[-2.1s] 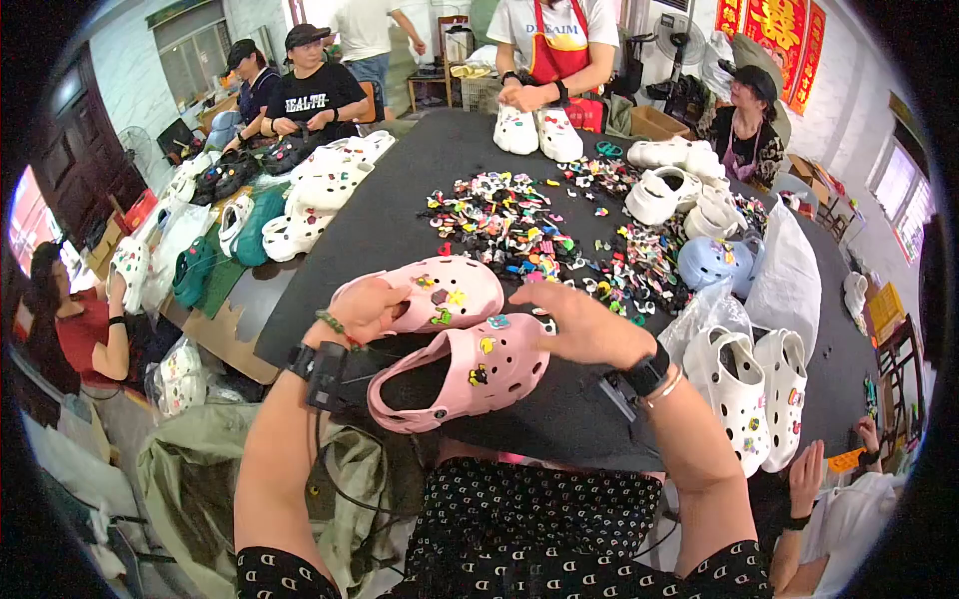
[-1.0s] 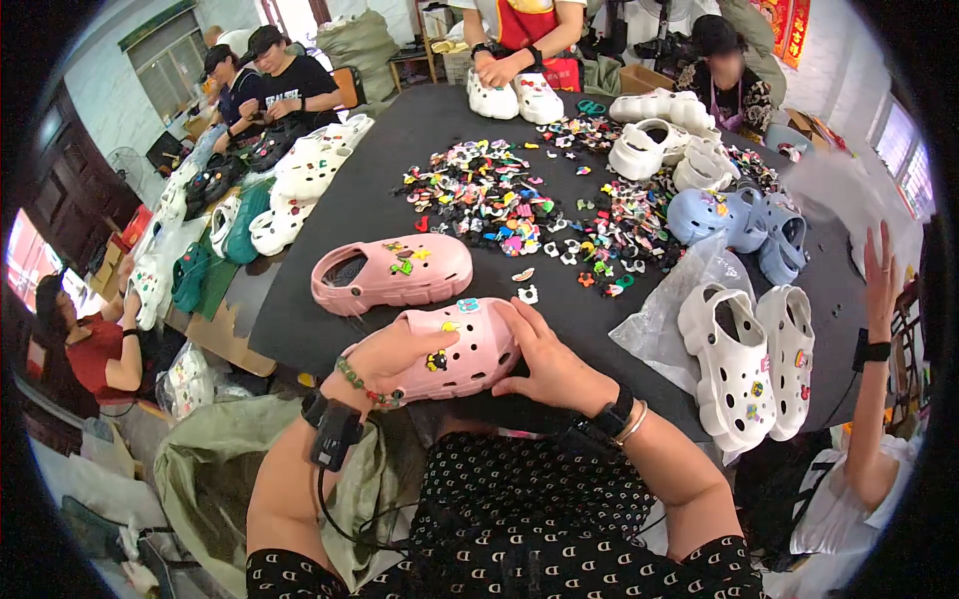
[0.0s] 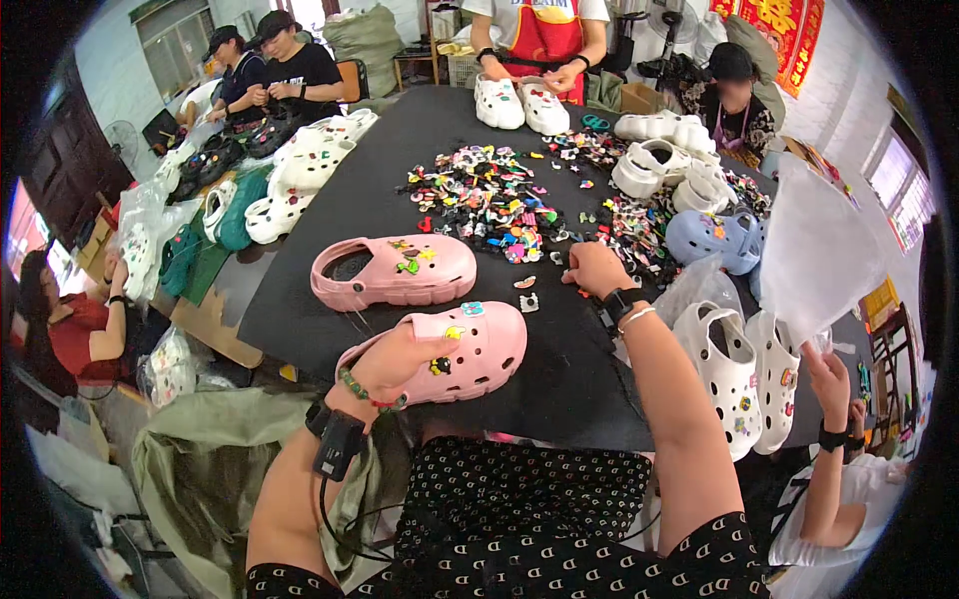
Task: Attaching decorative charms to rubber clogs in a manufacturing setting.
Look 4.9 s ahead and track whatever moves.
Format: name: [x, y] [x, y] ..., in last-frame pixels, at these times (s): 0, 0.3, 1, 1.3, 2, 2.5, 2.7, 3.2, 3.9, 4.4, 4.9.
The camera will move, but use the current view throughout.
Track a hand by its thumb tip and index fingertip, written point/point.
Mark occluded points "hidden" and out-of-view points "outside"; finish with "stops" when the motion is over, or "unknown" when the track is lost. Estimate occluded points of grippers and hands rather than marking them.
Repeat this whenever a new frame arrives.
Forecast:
small shoe charm: [569, 273] [556, 276] [466, 321] hidden hidden hidden hidden [479, 351] hidden hidden hidden
left hand: [456, 346]/[465, 330] [455, 345]/[466, 328] [462, 352]/[478, 338] [466, 356]/[481, 338] [468, 350]/[481, 333] [485, 348]/[492, 335] [485, 349]/[487, 323] [469, 350]/[482, 326] [479, 348]/[490, 326] [479, 355]/[489, 335] [444, 348]/[427, 335]
right hand: [566, 281]/[577, 269] [558, 285]/[562, 280] [478, 349]/[479, 339] [478, 348]/[462, 297] [475, 355]/[468, 299] [484, 367]/[470, 328] [486, 374]/[480, 362] [487, 355]/[483, 346] [509, 335]/[492, 290] [504, 338]/[486, 288] [500, 336]/[491, 290]

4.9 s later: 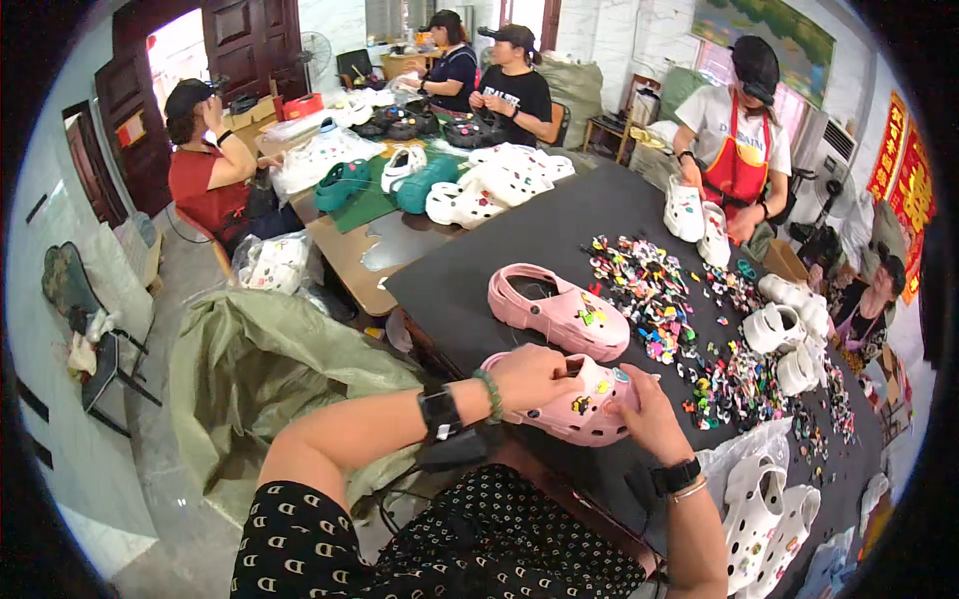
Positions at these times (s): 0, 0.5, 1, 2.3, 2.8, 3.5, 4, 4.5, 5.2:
pink clog with charms: [566, 398] [556, 396] [567, 402] [457, 154] [374, 213] stops
pink clog with charms: [559, 311] [559, 311] [557, 322] [420, 150] [363, 165] stops
bagged white clogs with colorful charms: [322, 156] [322, 156] [322, 156] [322, 156] [322, 156] [311, 400] [327, 397] stops
left hand: [572, 393]/[559, 377] [508, 346]/[514, 284] [515, 375]/[508, 323] [468, 188]/[461, 181] [324, 328]/[324, 314] [323, 390]/[317, 377] [310, 329]/[308, 318] [295, 292]/[283, 271] [286, 290]/[289, 282]
right hand: [616, 406]/[627, 367] [612, 456]/[642, 418] [619, 470]/[635, 448] [633, 466]/[645, 447] [628, 460]/[640, 443] [629, 462]/[642, 443] [633, 462]/[642, 444] [639, 463]/[648, 452] [613, 436]/[626, 410]

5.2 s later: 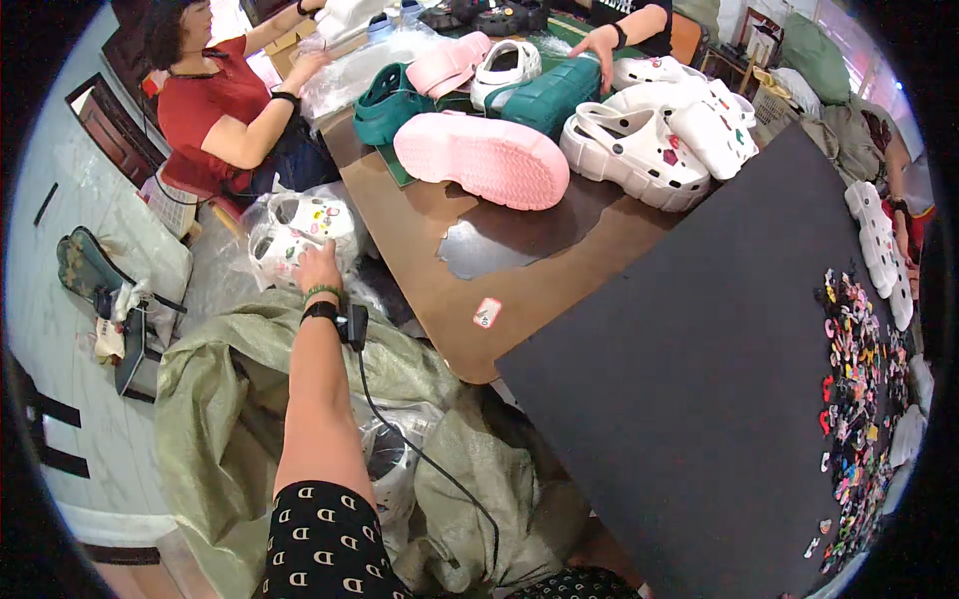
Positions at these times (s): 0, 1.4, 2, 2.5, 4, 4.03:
bagged white clogs with pink charms: [303, 235] [760, 445] [750, 458] stops
bagged pair of white clogs: hidden hidden hidden [367, 279] [321, 229] [286, 227]
left hand: [325, 261]/[329, 247] outside/[726, 595] [375, 271]/[367, 248] [375, 327]/[367, 322] [309, 246]/[289, 249] [281, 238]/[266, 241]
right hand: outside/[789, 581] outside outside outside unknown

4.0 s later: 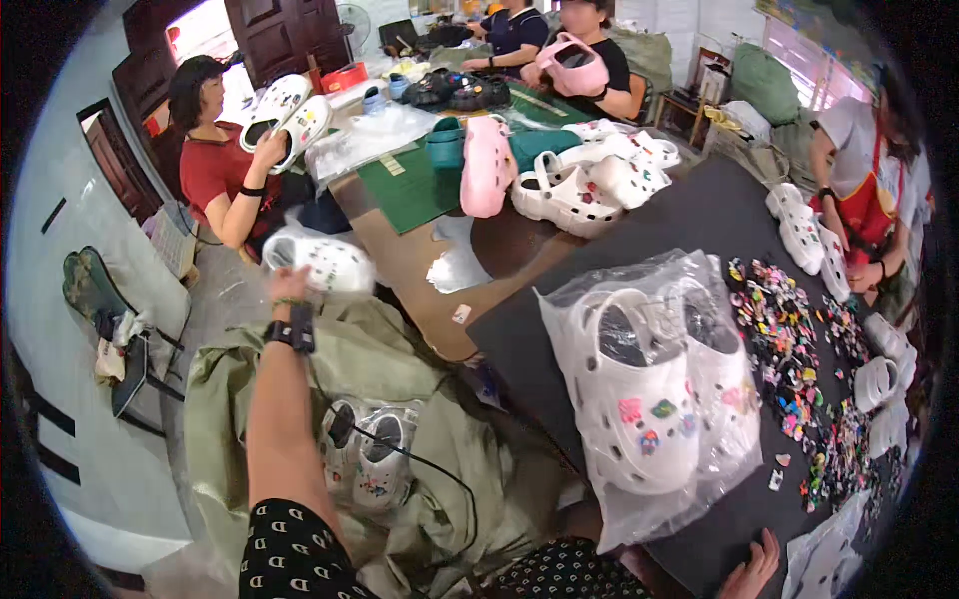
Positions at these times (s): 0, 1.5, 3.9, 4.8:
bagged white clogs with pink charms: [659, 386] [659, 386] [743, 420] hidden
left hand: [311, 271]/[295, 274] outside [719, 316]/[720, 296] unknown

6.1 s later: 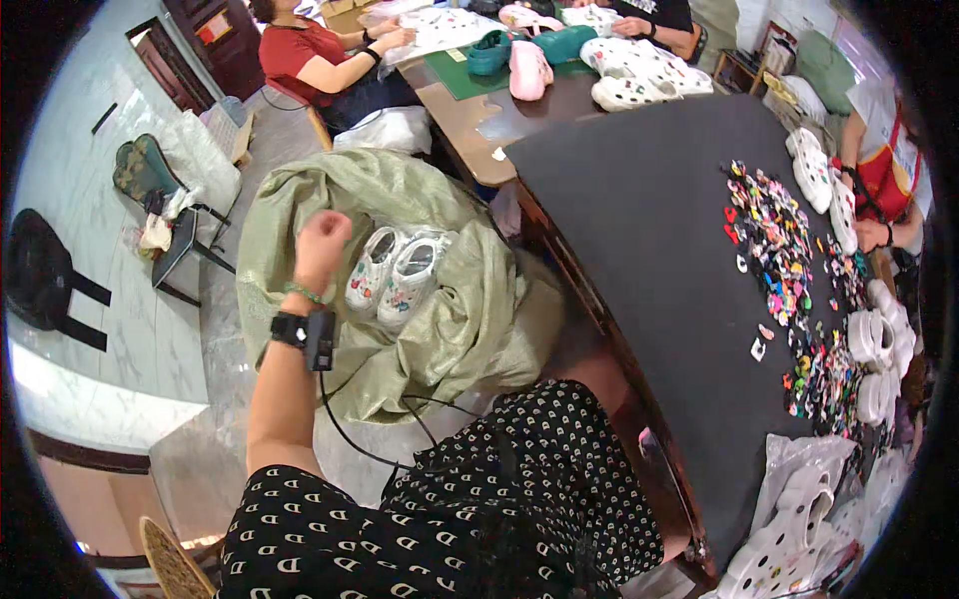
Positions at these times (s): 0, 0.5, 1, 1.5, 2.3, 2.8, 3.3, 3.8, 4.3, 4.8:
bagged white clogs with colorful charms: [397, 273] [408, 258] [411, 256] [392, 262] [418, 166] [449, 157] [602, 192] [883, 318] [902, 400] hidden
pair of white clogs with charms: [787, 547] [787, 547] [779, 556] [774, 555] [773, 539] [756, 372] [719, 320] [683, 364] stops
left hand: [351, 223]/[349, 224] [402, 276]/[385, 256] [427, 273]/[417, 254] [387, 283]/[374, 282] [371, 194]/[346, 213] [380, 192]/[363, 161] [487, 219]/[467, 196] [741, 337]/[760, 330] [839, 411]/[862, 385] [776, 281]/[816, 267]

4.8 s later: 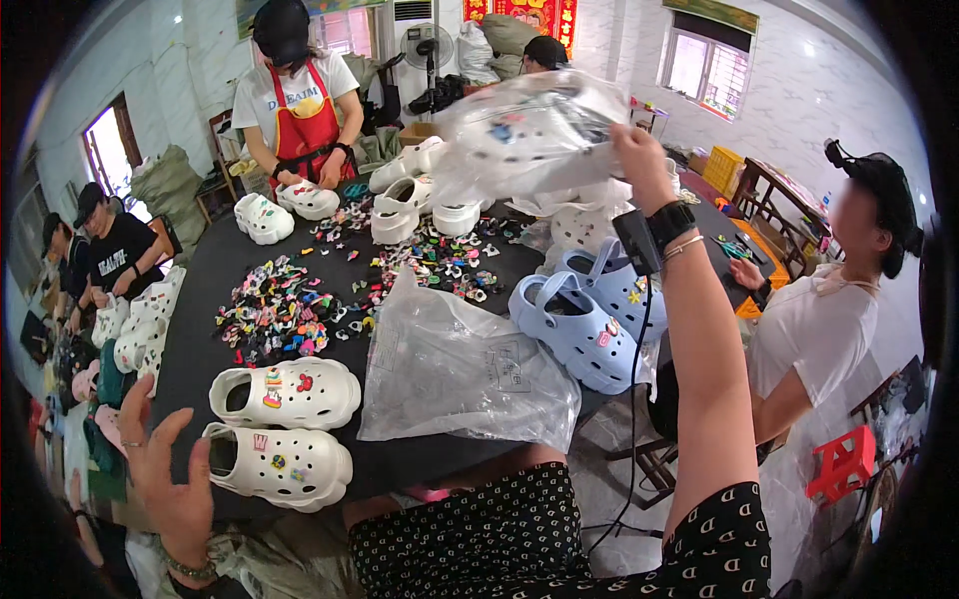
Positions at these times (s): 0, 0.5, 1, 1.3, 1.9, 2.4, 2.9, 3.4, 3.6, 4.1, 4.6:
bagged white clogs with colorful charms: [527, 135] [548, 230] [673, 264] stops
pair of white clogs with charms: [282, 431] [282, 431] [285, 434] [289, 432] [268, 450] [269, 456] [260, 447] [234, 458] [244, 453] [269, 441] [290, 430]
clear plastic bag: [462, 371] [462, 371] [462, 371] [462, 371] [432, 341] [461, 293] [319, 215] [289, 395] [266, 451] [228, 452] [175, 477]
pair of light blue clogs: [589, 311] [589, 311] [589, 311] [589, 311] [589, 311] [589, 311] [589, 311] [589, 311] [589, 311] [567, 331] [586, 324]
left hand: [190, 452]/[177, 420] [184, 486]/[173, 473] [236, 453]/[216, 426] [271, 419]/[248, 398] [233, 441]/[230, 439] [245, 452]/[220, 426] [226, 453]/[199, 417] [224, 476]/[193, 441] [176, 514]/[194, 464] [199, 526]/[168, 493] [156, 544]/[135, 524]
right hand: [597, 130]/[599, 142] [601, 205]/[607, 207] [560, 235]/[551, 205] [461, 422]/[432, 383] [470, 371]/[457, 364] [451, 254]/[445, 245] [388, 218]/[374, 202] [327, 331]/[282, 324] [286, 460]/[253, 447] [553, 297]/[569, 271] [573, 309]/[574, 294]

